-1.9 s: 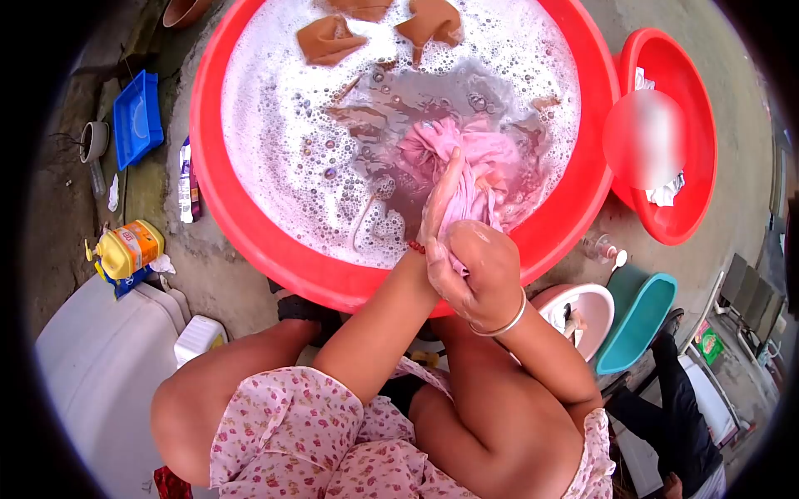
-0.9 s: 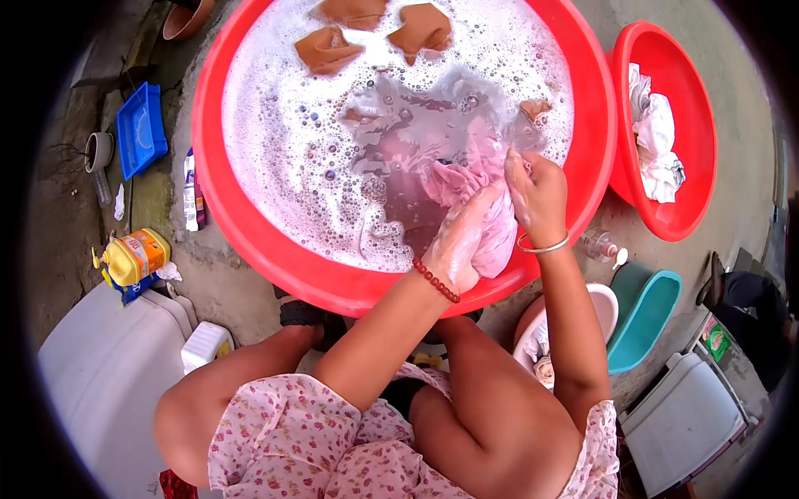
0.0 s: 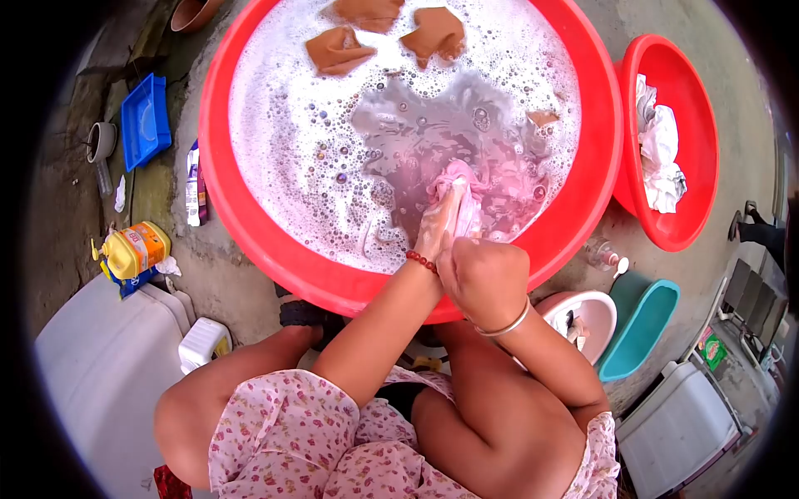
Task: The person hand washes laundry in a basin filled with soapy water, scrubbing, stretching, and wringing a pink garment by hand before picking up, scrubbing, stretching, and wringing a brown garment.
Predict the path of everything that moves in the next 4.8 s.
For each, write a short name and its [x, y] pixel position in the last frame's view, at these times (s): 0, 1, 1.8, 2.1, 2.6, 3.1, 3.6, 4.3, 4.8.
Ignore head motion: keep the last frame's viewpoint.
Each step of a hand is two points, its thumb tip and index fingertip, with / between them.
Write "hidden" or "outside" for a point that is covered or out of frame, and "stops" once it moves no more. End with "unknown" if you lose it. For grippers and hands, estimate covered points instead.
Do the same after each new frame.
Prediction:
pink garment: [464, 200] [473, 200] [497, 195] [521, 174] [492, 177] [467, 187] [554, 201] [457, 120] [436, 145]
left hand: [462, 190]/[478, 196] [468, 190]/[481, 186] [486, 182]/[495, 166] [456, 199]/[450, 153] [459, 171]/[476, 168] [482, 222]/[498, 190] [426, 159]/[443, 120] [400, 118]/[404, 109] [412, 220]/[402, 219]
right hand: [456, 233]/[474, 252] [487, 180]/[503, 192] [542, 156]/[538, 171] [607, 160]/[587, 163] [556, 182]/[583, 165] [534, 223]/[547, 211] [719, 261]/[705, 254] [531, 137]/[542, 127] [463, 216]/[460, 213]

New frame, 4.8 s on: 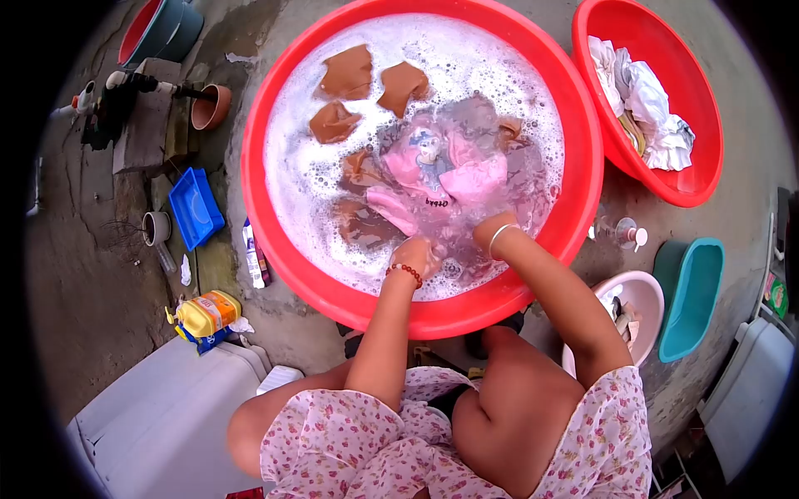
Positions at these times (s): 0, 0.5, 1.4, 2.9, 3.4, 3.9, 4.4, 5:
pink garment: [443, 178] [442, 174] [462, 213] [467, 216] [460, 207] [448, 208] [476, 225] [467, 194]
left hand: [439, 249]/[432, 249] [340, 202]/[338, 171] [447, 202]/[447, 163] [444, 193]/[448, 167] [461, 209]/[464, 176] [440, 208]/[463, 200] [462, 212]/[485, 198] [461, 198]/[463, 189]
right hand: [484, 234]/[483, 232] [541, 148]/[509, 157] [589, 239]/[578, 236] [585, 243]/[549, 242] [478, 177]/[471, 168] [436, 243]/[449, 242] [482, 189]/[492, 196] [504, 182]/[493, 188]

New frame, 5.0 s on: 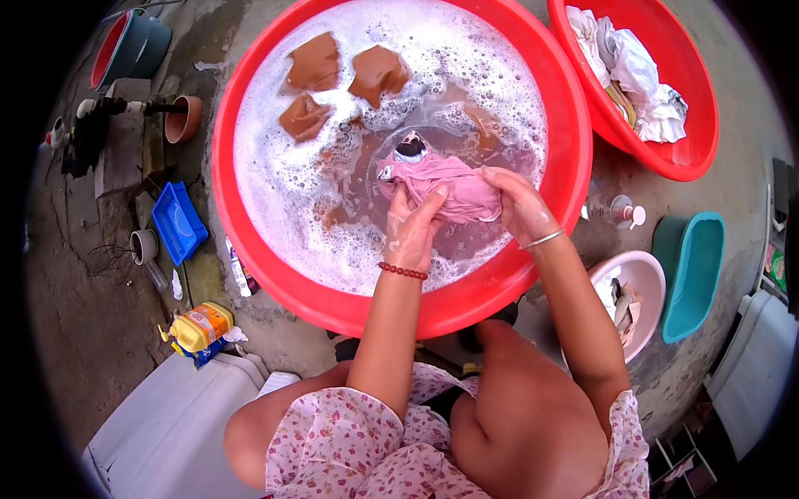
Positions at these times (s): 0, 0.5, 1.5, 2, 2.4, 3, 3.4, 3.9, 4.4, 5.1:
pink garment: [443, 182] [451, 175] [450, 210] [466, 241] [468, 239] [464, 262] [466, 241] [482, 209] [464, 246] [452, 218]
left hand: [437, 188]/[440, 177] [392, 201]/[395, 186] [407, 190]/[427, 188] [446, 204]/[465, 199] [446, 201]/[468, 194] [440, 210]/[458, 208] [441, 198]/[460, 194] [418, 206]/[435, 209] [439, 197]/[454, 208] [411, 184]/[437, 190]
right hand: [483, 166]/[471, 173] [526, 157]/[532, 150] [422, 238]/[430, 231] [453, 191]/[464, 203] [451, 188]/[462, 198] [435, 211]/[449, 224] [455, 185]/[465, 200] [429, 231]/[444, 241] [449, 201]/[459, 214] [460, 187]/[476, 206]

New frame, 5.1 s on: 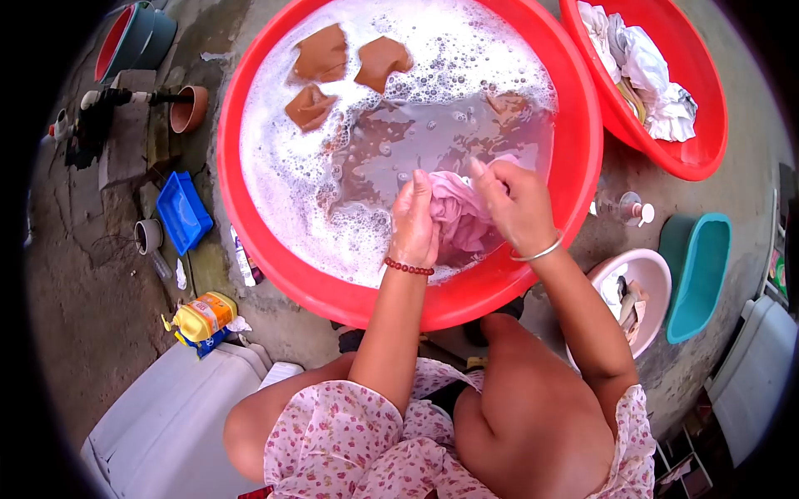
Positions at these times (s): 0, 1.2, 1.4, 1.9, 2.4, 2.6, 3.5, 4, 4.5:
pink garment: [459, 210] [463, 210] [454, 195] [478, 194] [481, 228] [457, 211] [467, 257] [474, 242] [475, 206]
left hand: [419, 174]/[445, 181] [410, 164]/[424, 173] [416, 173]/[403, 164] [407, 180]/[428, 196] [445, 190]/[478, 187] [401, 173]/[431, 168] [440, 192]/[465, 192] [449, 197]/[467, 197] [424, 186]/[447, 186]
right hand: [469, 178]/[484, 198] [470, 176]/[488, 171] [491, 199]/[501, 178] [420, 239]/[440, 241] [468, 166]/[485, 185] [480, 188]/[490, 197] [440, 205]/[454, 221] [458, 177]/[469, 195] [422, 242]/[443, 255]

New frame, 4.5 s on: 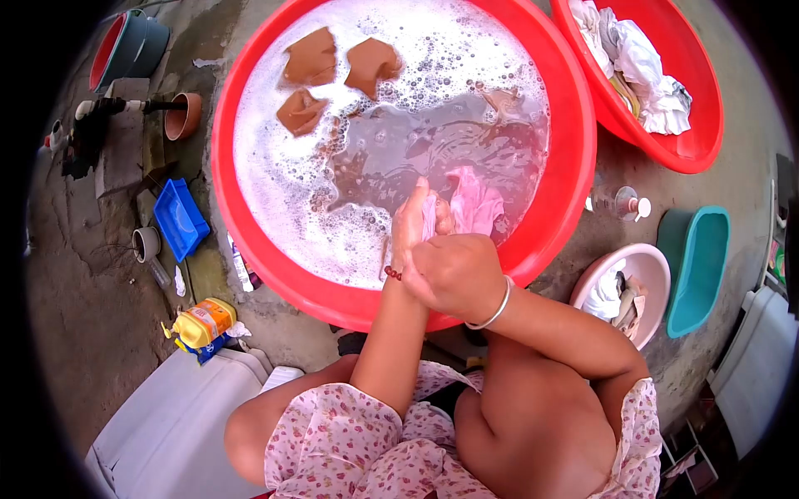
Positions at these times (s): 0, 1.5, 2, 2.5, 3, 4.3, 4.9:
pink garment: [468, 206] [470, 185] [451, 205] [477, 199] [476, 189] [470, 246] [478, 213]
left hand: [417, 187]/[440, 187] [429, 195]/[468, 199] [413, 182]/[422, 172] [431, 189]/[456, 190] [433, 202]/[451, 212] [440, 198]/[471, 193] [443, 202]/[470, 206]
right hand: [416, 244]/[437, 256] [431, 202]/[450, 218] [453, 177]/[468, 185] [423, 229]/[441, 240] [427, 204]/[445, 222] [441, 166]/[457, 186] [424, 240]/[443, 252]

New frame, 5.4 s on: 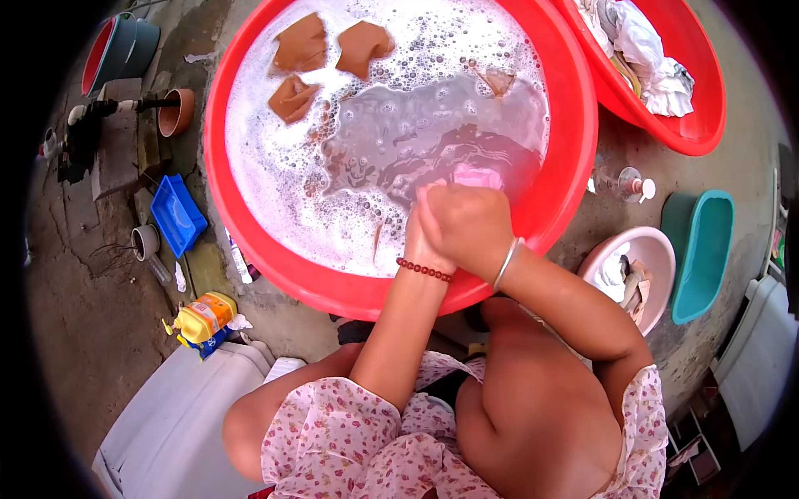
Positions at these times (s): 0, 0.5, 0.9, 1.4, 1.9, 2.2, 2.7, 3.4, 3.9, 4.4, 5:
pink garment: [476, 178] [456, 202] [468, 154] [498, 179] [479, 219] [476, 236] [481, 208] [466, 228] [466, 252] [476, 190] [461, 234]
left hand: [438, 181]/[457, 189] [413, 164]/[442, 155] [457, 177]/[472, 161] [454, 189]/[446, 156] [440, 173]/[469, 166] [451, 178]/[474, 173] [442, 164]/[483, 161] [420, 167]/[451, 162] [427, 177]/[443, 189] [417, 182]/[435, 189] [441, 175]/[463, 168]
right hand: [426, 192]/[446, 208] [461, 131]/[480, 139] [483, 144]/[480, 136] [519, 115]/[496, 122] [446, 154]/[470, 174] [442, 169]/[459, 188] [460, 114]/[483, 143] [431, 169]/[453, 184] [425, 191]/[444, 206] [409, 222]/[432, 235] [435, 166]/[454, 187]

